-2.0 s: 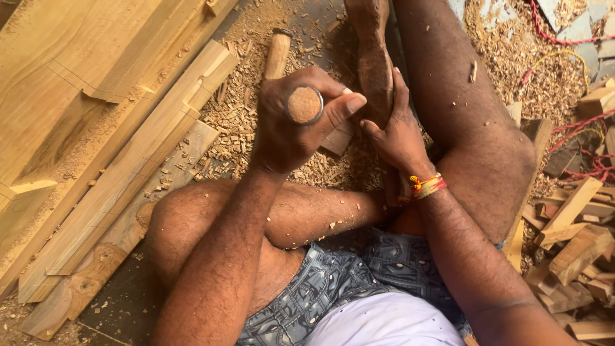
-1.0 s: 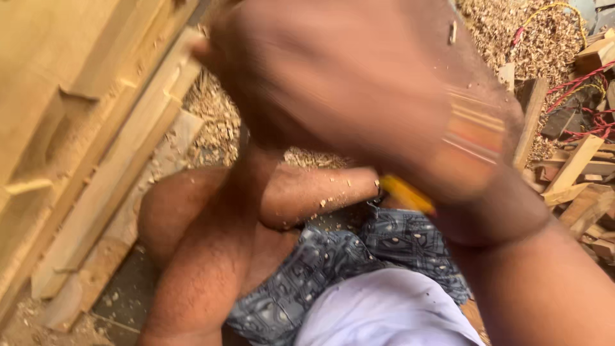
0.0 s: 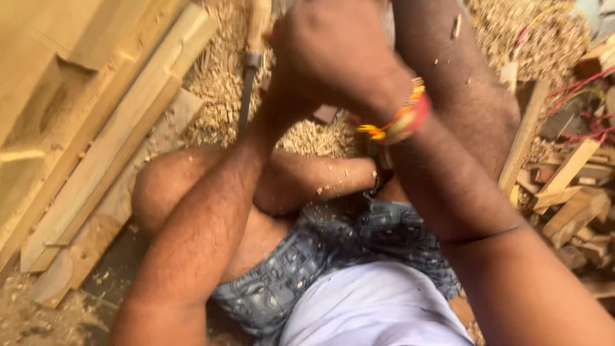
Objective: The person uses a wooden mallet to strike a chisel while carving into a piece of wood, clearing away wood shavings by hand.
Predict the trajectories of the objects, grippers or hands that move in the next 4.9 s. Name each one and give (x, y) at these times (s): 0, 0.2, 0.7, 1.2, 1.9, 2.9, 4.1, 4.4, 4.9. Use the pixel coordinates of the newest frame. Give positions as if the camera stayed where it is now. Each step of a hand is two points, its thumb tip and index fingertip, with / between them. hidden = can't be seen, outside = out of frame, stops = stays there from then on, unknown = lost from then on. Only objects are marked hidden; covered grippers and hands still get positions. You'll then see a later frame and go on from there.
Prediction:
wide chisel with metal-ringed handle: hidden (296, 15) (302, 14) (340, 52) (330, 79) hidden (368, 17) (366, 15) (369, 24)
left hand: (341, 35)/(340, 37) (340, 25)/(337, 25) (346, 34)/(334, 9) (377, 66)/(356, 63) (352, 94)/(351, 66) (369, 82)/(367, 67) (402, 34)/outside (398, 33)/(381, 19) (403, 45)/(396, 2)
right hand: (273, 39)/(289, 33) (368, 33)/(364, 29) (371, 1)/outside outside (190, 58)/(253, 38) (223, 18)/(274, 31) outside outside (284, 28)/(281, 14)

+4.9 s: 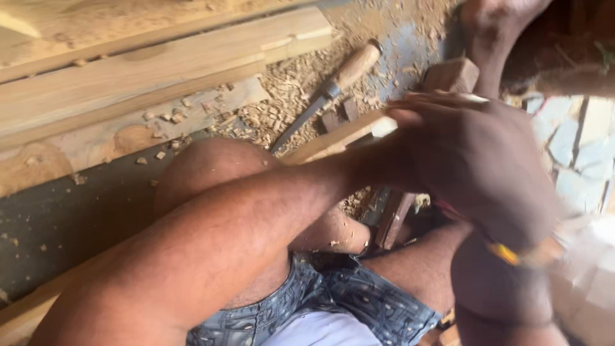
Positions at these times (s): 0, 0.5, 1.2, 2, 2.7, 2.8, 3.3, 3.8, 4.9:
wide chisel with metal-ringed handle: (464, 148) (454, 151) hidden hidden (484, 104) (446, 112) (444, 198) (432, 210) (438, 205)
left hand: (485, 184)/(493, 148) (463, 172)/(464, 154) (466, 178)/(469, 155) (444, 175)/(453, 158) (477, 158)/(507, 110) (457, 160)/(472, 127) (437, 239)/(452, 213) (420, 244)/(434, 217) (431, 223)/(426, 206)
right hand: (429, 119)/(427, 103) (430, 90)/(418, 78) (434, 124)/(425, 119) (436, 109)/(422, 118) (389, 162)/(421, 136) (397, 154)/(443, 130) (396, 154)/(440, 145) (415, 151)/(440, 140) (398, 166)/(401, 157)

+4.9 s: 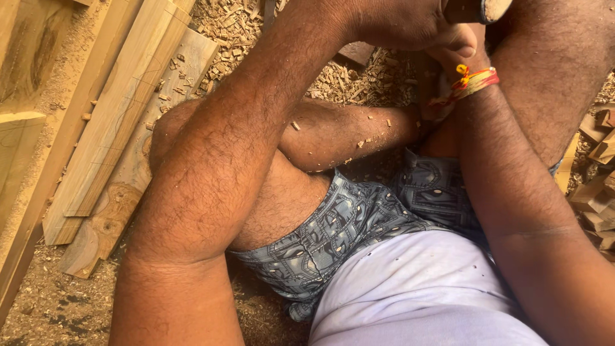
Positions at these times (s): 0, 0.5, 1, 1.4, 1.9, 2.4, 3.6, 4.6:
wide chisel with metal-ringed handle: (473, 9) outside outside (456, 9) (465, 6) (469, 19) hidden hidden
dark wooden mallet: hidden (545, 20) outside outside outside outside (561, 45) outside
left hand: (471, 39)/(460, 23) (465, 37)/(448, 5) (450, 35)/(441, 11) (452, 50)/(451, 30) (460, 49)/(462, 30) (459, 63)/(458, 38) (452, 48)/(441, 22) (434, 17)/outside
right hand: (417, 5)/outside (509, 16)/outside (565, 48)/outside outside (603, 46)/outside (567, 66)/(612, 4) (543, 64)/outside (563, 19)/outside

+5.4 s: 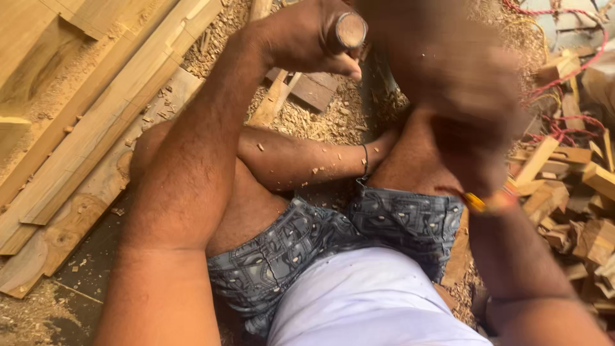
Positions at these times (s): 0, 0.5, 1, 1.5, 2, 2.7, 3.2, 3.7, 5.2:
wide chisel with metal-ringed handle: (344, 33) (338, 38) (333, 44) (364, 4) (391, 65) (381, 88) (383, 77) (374, 75) hidden
dark wooden mallet: (452, 67) (395, 52) (417, 28) (405, 68) (396, 76) stops
left hand: (356, 80)/(353, 62) (359, 78)/(357, 54) (351, 90)/(343, 78) (398, 35)/(376, 23) (403, 112)/(401, 78) (381, 128)/(399, 84) (389, 124)/(395, 80) (379, 114)/(389, 79) (346, 89)/(341, 69)
right hand: (453, 95)/(476, 47) (438, 90)/(439, 39) (429, 93)/(434, 33) (388, 91)/(393, 56) (379, 88)/(389, 74) (372, 78)/(380, 39) (378, 82)/(396, 40) (422, 73)/(471, 17) unknown

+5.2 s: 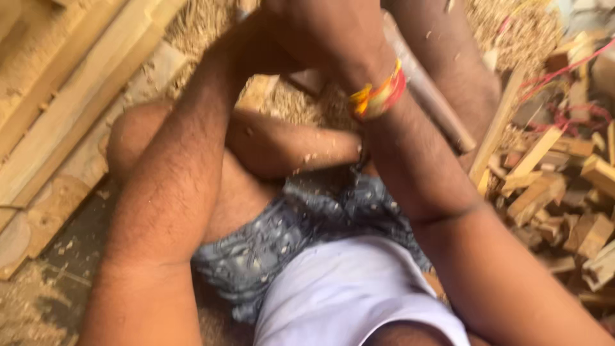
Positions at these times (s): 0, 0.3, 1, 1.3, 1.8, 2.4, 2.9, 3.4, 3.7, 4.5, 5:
wide chisel with metal-ringed handle: hidden (317, 8) (344, 29) (354, 37) outside hidden hidden outside hidden outside (244, 36)
narrow chisel with long pale wooden handle: (243, 12) (243, 12) (243, 12) (243, 12) (243, 12) (243, 12) (243, 12) (243, 12) (243, 12) (243, 12) outside
pale wooden strip with mortise slot: (259, 88) (259, 88) (259, 88) (259, 88) (259, 88) (259, 88) (259, 88) (271, 72) (278, 63) (277, 59) (281, 56)
left hand: (341, 71)/(336, 49) (348, 55)/(337, 39) (350, 36)/(353, 26) (361, 81)/(362, 58) (359, 41)/(349, 25) (321, 41)/(326, 18) (313, 51)/(318, 16) outside outside outside (258, 10)/outside

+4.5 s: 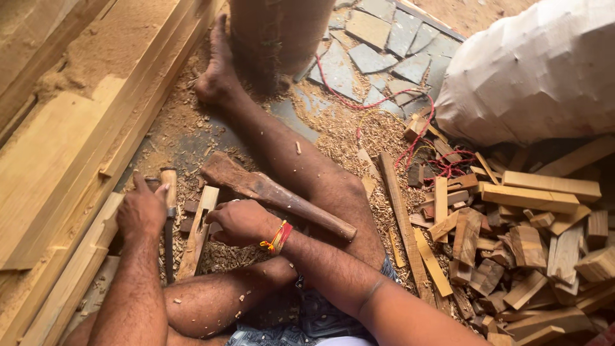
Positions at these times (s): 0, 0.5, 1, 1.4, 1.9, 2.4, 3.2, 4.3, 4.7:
wide chisel with metal-ringed handle: (151, 185) (138, 246) stops
narrow chisel with long pale wooden handle: (170, 212) (172, 197) (167, 177) (228, 176) (212, 195) (227, 215) (239, 232) (234, 245) (240, 238)
pale wooden strip with mortise slot: (197, 234) (198, 231) (197, 238) (191, 237) (191, 228) (177, 226) (206, 244) (213, 238) (201, 255)
left hand: (164, 188)/(135, 174) (182, 202)/(160, 185) (183, 184)/(161, 158) (185, 200)/(168, 181) (200, 249)/(178, 240) (174, 250)/(155, 257) (204, 266)/(190, 270) (202, 255)/(197, 260) (240, 268)/(225, 224)
right hand: (215, 239)/(210, 223) (220, 226)/(215, 210) (194, 220)/(192, 189) (206, 196)/(201, 189) (198, 204)/(192, 196) (197, 224)/(199, 208) (222, 240)/(222, 233) (224, 252)/(221, 237) (222, 255)/(217, 238)

